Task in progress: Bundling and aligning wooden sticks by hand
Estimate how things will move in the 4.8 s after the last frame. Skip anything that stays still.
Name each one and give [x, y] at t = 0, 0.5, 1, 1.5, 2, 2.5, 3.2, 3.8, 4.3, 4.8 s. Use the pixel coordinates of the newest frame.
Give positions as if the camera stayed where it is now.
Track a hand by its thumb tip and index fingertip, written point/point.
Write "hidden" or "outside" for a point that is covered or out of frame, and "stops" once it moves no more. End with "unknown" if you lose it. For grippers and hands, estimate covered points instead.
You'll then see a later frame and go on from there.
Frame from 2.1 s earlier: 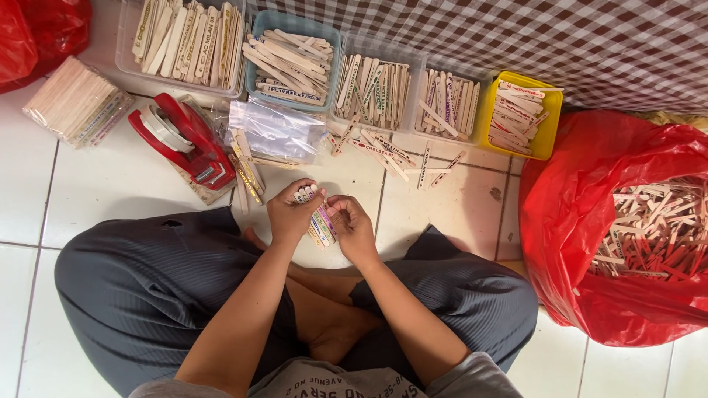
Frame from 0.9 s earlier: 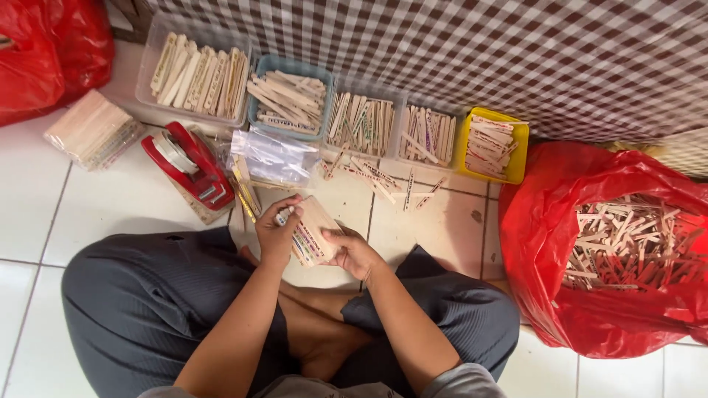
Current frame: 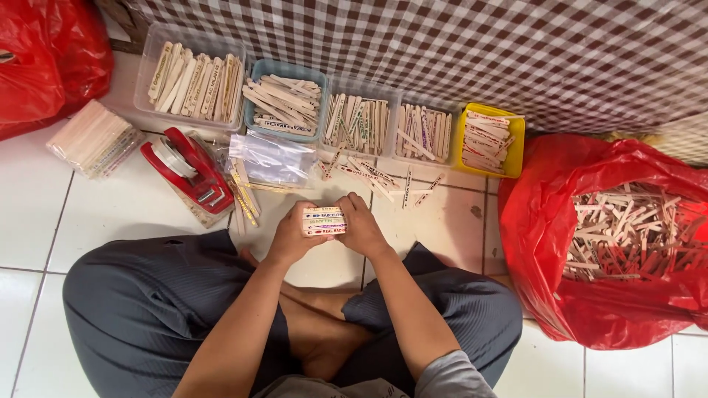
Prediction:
bundle of printed wooden stick packs: [324, 221] [330, 222] [308, 204] [311, 217] [44, 200] outside outside outside [264, 211] [325, 228]
left hand: [332, 239]/[313, 206] [326, 237]/[317, 208] [312, 212]/[296, 207] [314, 224]/[299, 216] [89, 223]/[16, 220] outside [9, 264]/outside [16, 267]/outside [264, 237]/[233, 207] [323, 245]/[312, 219]
right hand: [336, 239]/[336, 209] [339, 238]/[337, 208] [328, 230]/[329, 198] [315, 227]/[319, 209] [206, 184]/[214, 185] [214, 207]/[216, 206] [208, 206]/[212, 202] [223, 200]/[235, 221] [333, 204]/[316, 225] [346, 204]/[328, 221]

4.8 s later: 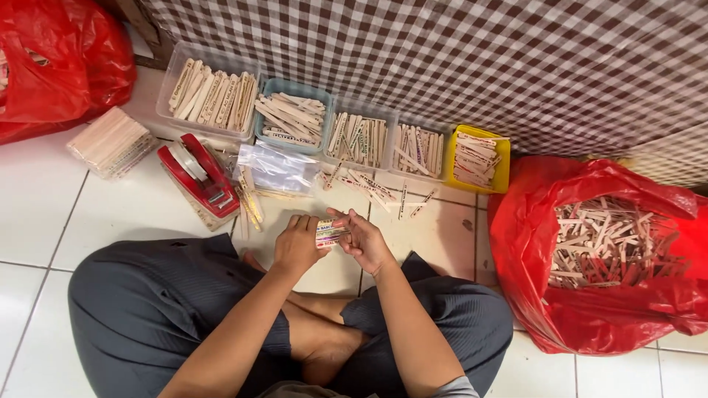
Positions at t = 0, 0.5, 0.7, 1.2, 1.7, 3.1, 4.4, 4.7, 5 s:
bundle of printed wooden stick packs: [330, 233] [331, 235] [330, 234] [330, 239] [334, 235] [342, 237] [327, 231] [318, 226] [325, 219]
left hand: [326, 252]/[316, 226] [327, 252]/[323, 211] [326, 252]/[323, 215] [328, 250]/[327, 221] [328, 251]/[327, 220] [327, 251]/[329, 219] [326, 256]/[301, 198] [336, 247]/[314, 221] [334, 247]/[306, 211]
right hand: [351, 208]/[334, 224] [335, 208]/[330, 227] [330, 212]/[327, 220] [341, 214]/[332, 218] [336, 218]/[336, 230] [331, 242]/[334, 252] [333, 251]/[339, 228] [318, 266]/[322, 222] [316, 256]/[320, 222]

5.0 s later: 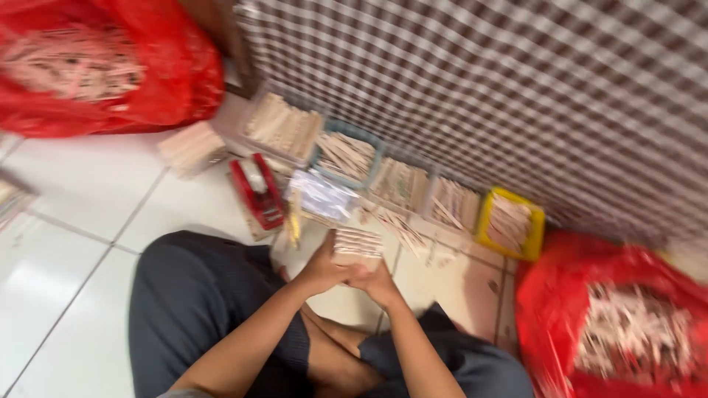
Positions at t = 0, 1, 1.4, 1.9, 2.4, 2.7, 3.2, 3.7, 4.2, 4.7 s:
bundle of printed wooden stick packs: [357, 249] outside outside outside outside hidden hidden hidden hidden hidden
bundle of printed wooden stick packs: [193, 149] [193, 149] [193, 149] [192, 147] [195, 146] [354, 241] [365, 247] [367, 249] stops
left hand: [366, 274]/[346, 236] outside [157, 158]/[137, 151] [192, 158]/[180, 140] [201, 178]/[177, 142] [328, 244]/[344, 217] [359, 265]/[344, 215] [364, 266]/[352, 231] [365, 272]/[352, 234] [362, 274]/[350, 239]
right hand: [344, 280]/[353, 249] [351, 266]/[354, 257] [356, 265]/[358, 255] [360, 265]/[361, 257] [353, 263]/[355, 252] [339, 273]/[380, 217] [358, 269]/[381, 240] [363, 266]/[383, 240] [376, 269]/[395, 242] [379, 270]/[398, 246]

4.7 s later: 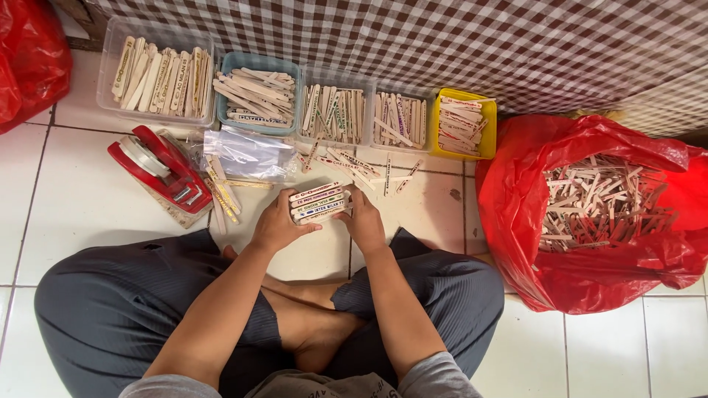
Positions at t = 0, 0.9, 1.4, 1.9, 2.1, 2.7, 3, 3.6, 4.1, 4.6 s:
bundle of printed wooden stick packs: [319, 203] [323, 205] [327, 205] [323, 207] [319, 205] [309, 206] [308, 204] [298, 195] [316, 202] [318, 205]
left hand: [317, 228]/[294, 195] [325, 240]/[304, 210] [327, 238]/[325, 194] [312, 216]/[321, 195] [306, 212]/[319, 196] [294, 228]/[305, 212] [309, 229]/[302, 214] [312, 225]/[299, 216] [326, 250]/[320, 213] [326, 240]/[323, 212]
right hand: [335, 217]/[347, 186] [329, 209]/[335, 202] [323, 217]/[346, 175] [336, 224]/[338, 197] [345, 236]/[333, 208] [342, 202]/[346, 191] [345, 195]/[351, 191] [316, 209]/[320, 210] [328, 207]/[333, 189] [329, 217]/[330, 200]

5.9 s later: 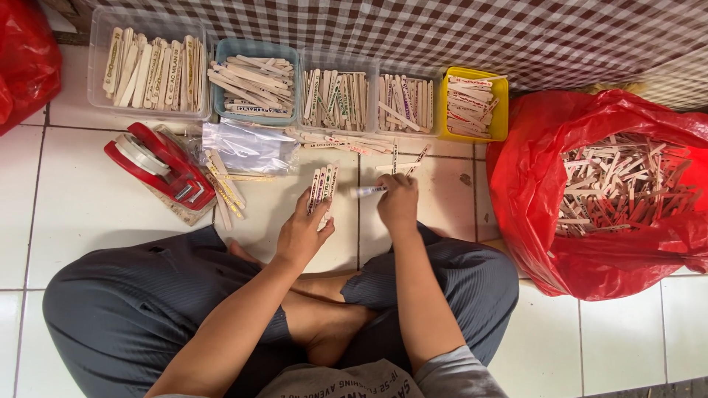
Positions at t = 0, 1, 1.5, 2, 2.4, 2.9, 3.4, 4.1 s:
bundle of printed wooden stick packs: [322, 192] [334, 195] [336, 194] [325, 204] [324, 211] [332, 201] stops
left hand: [328, 222]/[329, 201] [313, 235]/[317, 192] [298, 220]/[300, 184] [316, 219]/[317, 194] [325, 229]/[317, 190] [331, 222]/[308, 186] [332, 224]/[309, 190] [332, 225]/[308, 193]
right hand: [387, 195]/[377, 185] [323, 209]/[354, 174] [336, 213]/[366, 174] [336, 220]/[332, 180] [335, 238]/[329, 184] [338, 223]/[347, 182] [336, 222]/[341, 186] [338, 223]/[342, 188]

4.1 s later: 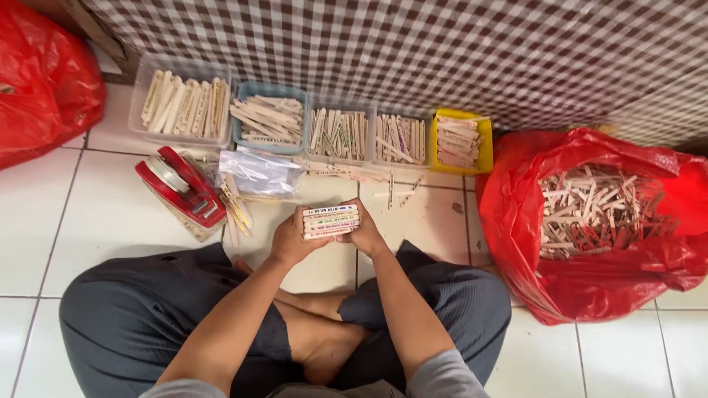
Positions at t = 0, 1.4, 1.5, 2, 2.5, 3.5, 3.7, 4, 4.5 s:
bundle of printed wooden stick packs: [331, 221] [327, 217] [328, 218] [326, 218] [327, 217] [60, 208] stops
left hand: [330, 240]/[309, 211] [327, 234]/[307, 203] [327, 234]/[307, 203] [327, 234]/[306, 203] [326, 235]/[306, 203] [114, 216]/[26, 222] [110, 220]/[26, 228] stops
right hand: [335, 240]/[341, 207] [334, 232]/[340, 197] [334, 232]/[340, 198] [333, 232]/[339, 197] [333, 233]/[340, 199] [188, 188]/[201, 197] [185, 194]/[194, 197] [215, 227]/[224, 233] [200, 220]/[219, 237]

